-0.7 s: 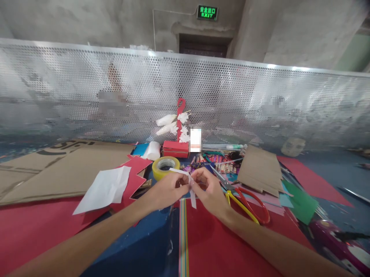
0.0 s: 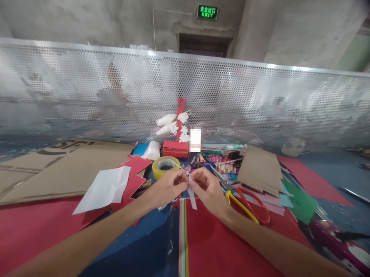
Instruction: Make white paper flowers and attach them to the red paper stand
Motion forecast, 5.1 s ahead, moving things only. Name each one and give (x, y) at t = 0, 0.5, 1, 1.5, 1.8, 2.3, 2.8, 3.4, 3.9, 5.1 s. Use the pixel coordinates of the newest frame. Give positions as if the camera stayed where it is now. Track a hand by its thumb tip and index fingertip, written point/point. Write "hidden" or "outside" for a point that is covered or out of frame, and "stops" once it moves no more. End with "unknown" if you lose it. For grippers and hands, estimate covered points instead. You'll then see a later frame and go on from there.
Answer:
white paper strip: (187, 175) (187, 174) (187, 174) (188, 175) (187, 174) (185, 173) (185, 173) (159, 155) (164, 166) (187, 170)
white paper strip: (191, 192) (191, 191) (190, 191) (191, 191) (190, 191) (186, 187) (190, 178) (192, 167) (190, 185) (198, 185)
left hand: (189, 183)/(187, 187) (190, 183)/(188, 187) (189, 183)/(186, 186) (188, 180)/(187, 184) (193, 182)/(187, 185) (186, 180)/(185, 183) (184, 175)/(183, 178) (158, 154)/(158, 157) (168, 160)/(170, 161) (186, 170)/(182, 171)
right hand: (191, 181)/(193, 180) (191, 182)/(193, 180) (189, 183)/(192, 181) (191, 181)/(194, 179) (191, 182)/(194, 179) (190, 182)/(192, 179) (193, 180)/(193, 174) (202, 168)/(201, 167) (199, 184)/(197, 184) (187, 174)/(186, 167)

